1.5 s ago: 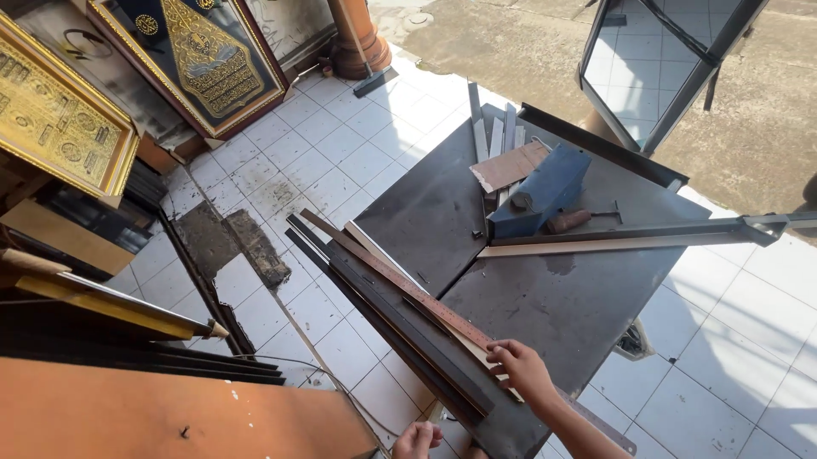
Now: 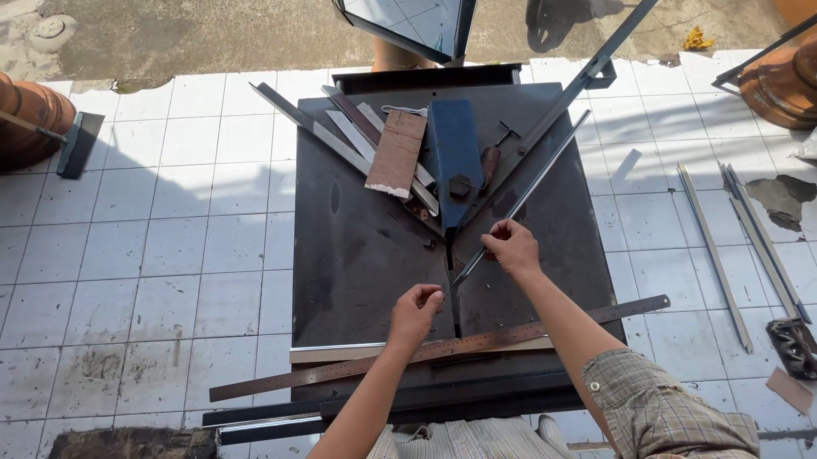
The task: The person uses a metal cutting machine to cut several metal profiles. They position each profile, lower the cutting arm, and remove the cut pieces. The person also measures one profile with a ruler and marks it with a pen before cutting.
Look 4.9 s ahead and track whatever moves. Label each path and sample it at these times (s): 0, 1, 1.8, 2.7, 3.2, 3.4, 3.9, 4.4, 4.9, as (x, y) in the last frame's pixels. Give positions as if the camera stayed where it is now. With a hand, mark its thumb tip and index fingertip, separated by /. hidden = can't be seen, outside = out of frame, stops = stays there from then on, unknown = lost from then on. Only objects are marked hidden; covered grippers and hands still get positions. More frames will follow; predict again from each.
beige and dark metal frame profile: (523, 199) (525, 177) (521, 166) (516, 162) (514, 152) (520, 157) (529, 164) (551, 137) (548, 137)
left hand: (439, 295)/(442, 289) (420, 256)/(412, 230) (421, 254)/(411, 227) (421, 244)/(411, 219) (421, 233)/(411, 209) (420, 245)/(410, 221) (562, 222)/(561, 206) (579, 176)/(576, 142) (579, 175)/(571, 139)
right hand: (482, 241)/(490, 236) (497, 215)/(513, 192) (495, 196)/(508, 177) (479, 206)/(495, 180) (477, 196)/(493, 172) (478, 207)/(495, 183) (558, 170)/(550, 165) (629, 89)/(620, 92) (609, 73)/(610, 74)

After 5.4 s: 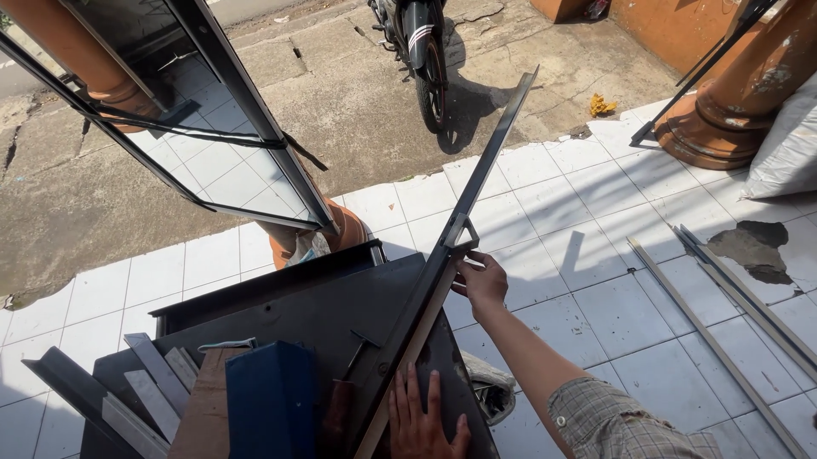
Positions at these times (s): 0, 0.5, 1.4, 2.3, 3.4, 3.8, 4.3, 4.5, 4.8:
beige and dark metal frame profile: (408, 360) (410, 361) (410, 365) (386, 411) (359, 453) outside (349, 439) (343, 392) (337, 394)
left hand: (464, 419)/(434, 369) (467, 415)/(430, 367) (465, 412)/(430, 371) (437, 424)/(419, 389) outside outside outside outside outside
right hand: (458, 260)/(465, 256) (458, 257)/(474, 252) (457, 260)/(473, 254) outside outside outside outside outside/(324, 432) outside/(318, 435)

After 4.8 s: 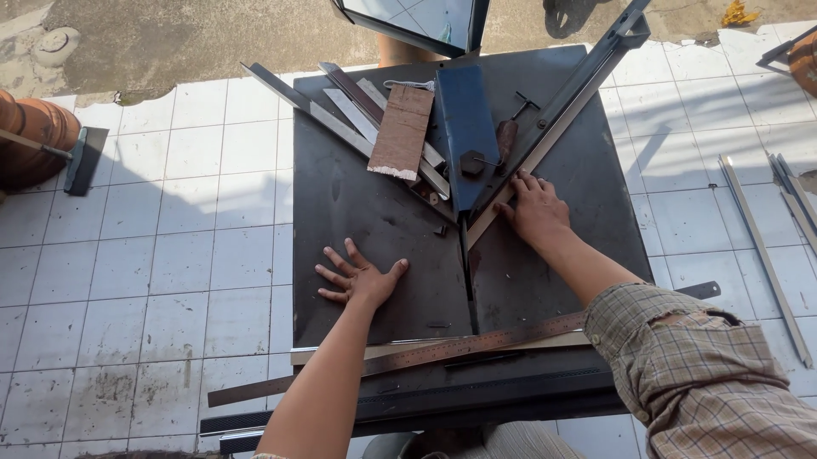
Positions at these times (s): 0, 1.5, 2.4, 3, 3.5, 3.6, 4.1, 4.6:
beige and dark metal frame profile: (545, 147) (543, 183) (512, 325) (479, 361) stops
beige and dark metal frame profile: (453, 346) (453, 346) (453, 346) (453, 346) (460, 355) (455, 347) (463, 302) (541, 301)
long rusty steel ruler: (468, 346) (468, 346) (468, 346) (470, 374) (481, 386) (487, 393) (489, 406) (489, 406)
left hand: (407, 263)/(347, 242) (408, 303)/(347, 281) (418, 391)/(421, 365) (447, 428)/(445, 423) (444, 420)/(442, 404) (442, 413)/(442, 396) (418, 414)/(389, 409) (465, 357)/(458, 364)
right hand: (501, 205)/(515, 181) (505, 245)/(519, 218) (463, 377)/(456, 363) (509, 425)/(507, 409) (515, 444)/(511, 411) (510, 439)/(506, 398) (570, 338)/(564, 315) (637, 305)/(607, 302)

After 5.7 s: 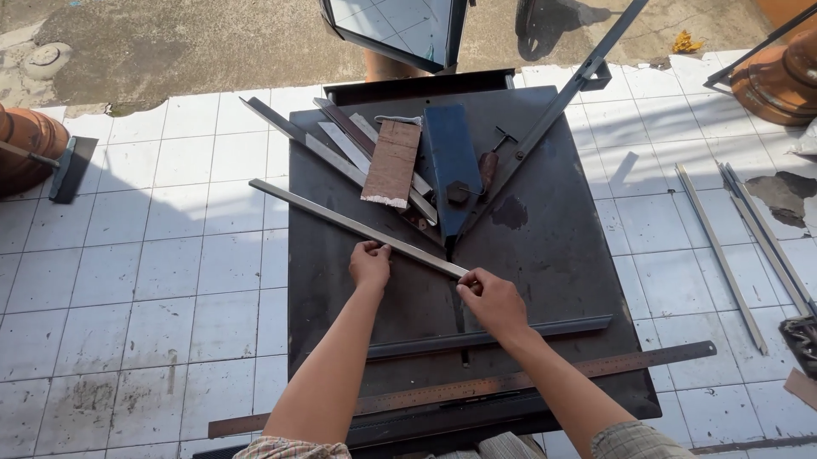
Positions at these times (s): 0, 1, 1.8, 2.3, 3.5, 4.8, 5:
beige and dark metal frame profile: (361, 229) (354, 191) (356, 174) (354, 177) (492, 239) (516, 185) (517, 181)
left hand: (386, 247)/(374, 247) (419, 240)/(385, 213) (418, 221)/(385, 193) (420, 225)/(386, 197) (412, 287)/(404, 274) (555, 253)/(557, 236) (580, 193)/(581, 167)
right hand: (459, 290)/(461, 286) (504, 245)/(509, 225) (500, 224)/(506, 205) (501, 228)/(507, 209) (600, 200)/(588, 209) (571, 153)/(569, 148) (600, 135)/(595, 135)

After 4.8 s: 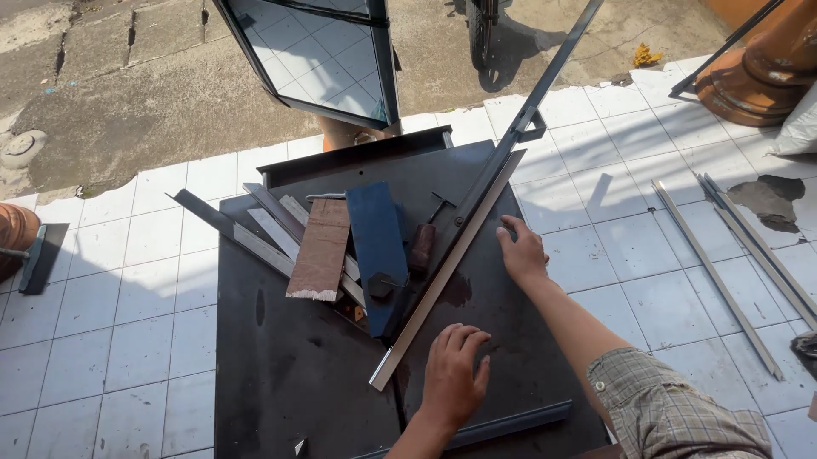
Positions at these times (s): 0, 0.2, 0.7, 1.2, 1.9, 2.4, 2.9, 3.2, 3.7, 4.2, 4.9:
beige and dark metal frame profile: (451, 265) (452, 260) (472, 224) (477, 220) (476, 219) (476, 220) (476, 223) (478, 222) (477, 224) (476, 223) (458, 256)
left hand: (487, 356)/(487, 335) (515, 273)/(511, 245) (523, 240)/(513, 207) (525, 236)/(512, 206) (524, 239)/(510, 207) (523, 239)/(504, 212) (527, 241)/(502, 215) (526, 243)/(503, 216) (527, 245)/(506, 218) (529, 244)/(507, 216) (515, 241)/(502, 215)
right hand: (501, 228)/(502, 219) (532, 203)/(531, 199) (525, 147)/(527, 146) (528, 138)/(531, 139) (527, 136)/(532, 138) (526, 134)/(531, 138) (532, 135)/(533, 137) (538, 136)/(532, 134) (532, 139)/(533, 134) (531, 139)/(539, 137) (476, 324)/(469, 307)

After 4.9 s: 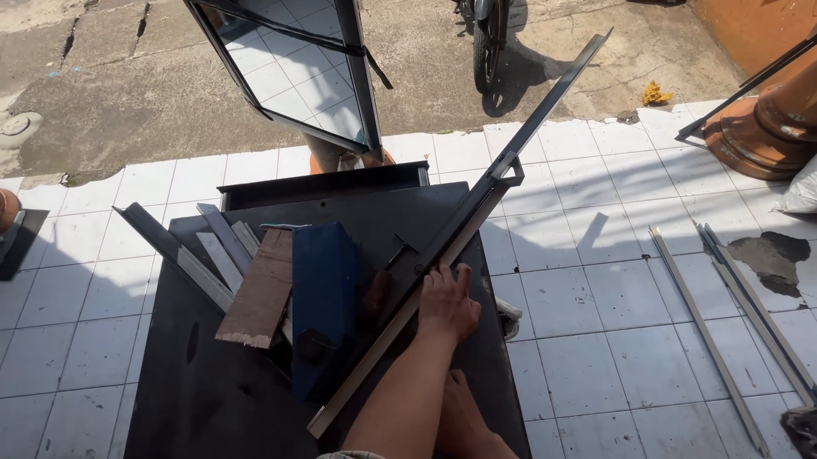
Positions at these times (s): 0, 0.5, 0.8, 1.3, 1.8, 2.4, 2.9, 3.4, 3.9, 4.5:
beige and dark metal frame profile: (411, 307) (408, 307) (401, 315) (380, 322) (381, 275) (381, 317) (407, 382) outside outside outside
left hand: (471, 301)/(460, 272) (469, 306)/(456, 277) (340, 454)/(357, 447) (228, 446)/(183, 406) (238, 392)/(192, 355) (233, 437)/(185, 397) outside outside outside outside
right hand: (412, 397)/(409, 375) (386, 377)/(393, 351) (364, 369)/(380, 339) (344, 380)/(365, 344) (347, 330)/(367, 298) (343, 373)/(367, 338) (380, 429)/(378, 404) outside outside outside

